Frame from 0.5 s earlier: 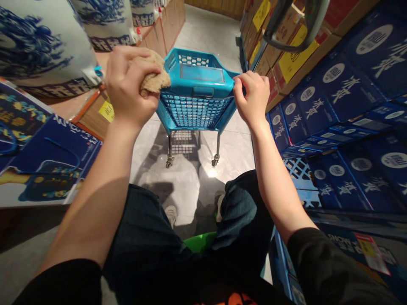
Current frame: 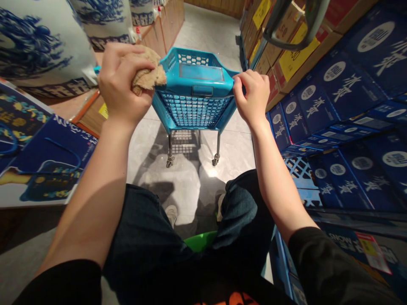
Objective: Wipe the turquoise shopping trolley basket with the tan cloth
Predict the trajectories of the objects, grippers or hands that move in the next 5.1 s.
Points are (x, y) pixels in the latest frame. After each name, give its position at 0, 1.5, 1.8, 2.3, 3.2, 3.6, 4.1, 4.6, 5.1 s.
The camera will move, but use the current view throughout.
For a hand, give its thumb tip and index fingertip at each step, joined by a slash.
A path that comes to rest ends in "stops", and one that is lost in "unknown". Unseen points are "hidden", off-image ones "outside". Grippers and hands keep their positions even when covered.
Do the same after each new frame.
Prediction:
turquoise shopping trolley: (196, 95) (207, 97) (213, 94) (214, 94) (202, 95) (199, 95) stops
tan cloth: (149, 71) (188, 89) (210, 97) (200, 92) (208, 99) (227, 110) (217, 107) (220, 108) (207, 103)
left hand: (153, 84)/(150, 66) (190, 100)/(193, 86) (211, 107)/(215, 99) (202, 106)/(204, 93) (204, 111)/(212, 98) (220, 120)/(229, 109) (213, 118)/(221, 106) (218, 117)/(224, 108) (205, 114)/(212, 102)
right hand: (231, 76)/(226, 85) (264, 70)/(251, 66) (223, 88)/(214, 86) (224, 83)/(222, 88) (252, 85)/(245, 95) (261, 82)/(253, 98) (259, 82)/(248, 97) (261, 83)/(250, 98) (256, 83)/(247, 97)

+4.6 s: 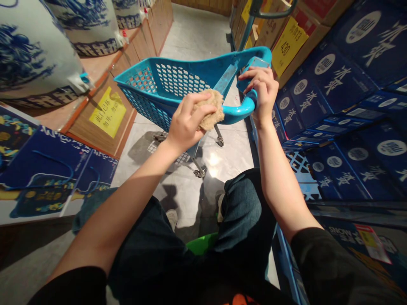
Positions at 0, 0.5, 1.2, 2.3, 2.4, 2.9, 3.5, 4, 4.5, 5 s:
turquoise shopping trolley: (188, 97) (188, 97) (183, 104) (177, 110) (175, 109) (172, 112) (169, 105) (166, 102) (170, 104) (170, 104)
tan cloth: (211, 108) (197, 105) (168, 105) (188, 121) (190, 120) (198, 120) (203, 100) (205, 104) (214, 104) (210, 107)
left hand: (210, 118)/(215, 109) (196, 115)/(202, 103) (165, 111)/(171, 101) (188, 129)/(187, 107) (188, 132)/(187, 110) (184, 134)/(179, 133) (174, 120)/(167, 122) (171, 120)/(164, 122) (172, 122)/(165, 125) (173, 123)/(166, 126)
right hand: (251, 80)/(241, 96) (246, 81)/(239, 96) (262, 71)/(247, 89) (184, 132)/(181, 110) (190, 128)/(185, 111) (201, 125)/(196, 122) (203, 110)/(201, 109) (208, 102)/(204, 101) (212, 108)/(210, 107) (209, 111)/(206, 111)

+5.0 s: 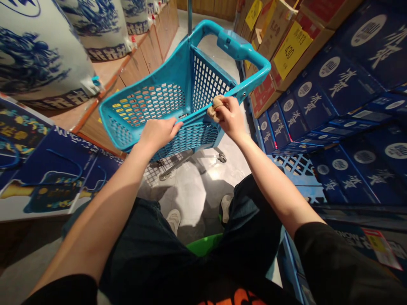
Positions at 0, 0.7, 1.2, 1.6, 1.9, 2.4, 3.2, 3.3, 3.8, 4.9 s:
tan cloth: (215, 108) (209, 113) (207, 113) (215, 109) (220, 107) (220, 106) (198, 122) (207, 116) (228, 103) (210, 115)
right hand: (214, 113)/(211, 113) (210, 119)/(206, 118) (213, 118)/(208, 118) (215, 115)/(211, 116) (218, 114)/(214, 116) (219, 112)/(217, 115) (203, 124)/(198, 124) (210, 121)/(204, 121) (225, 109)/(223, 111) (216, 115)/(213, 117)

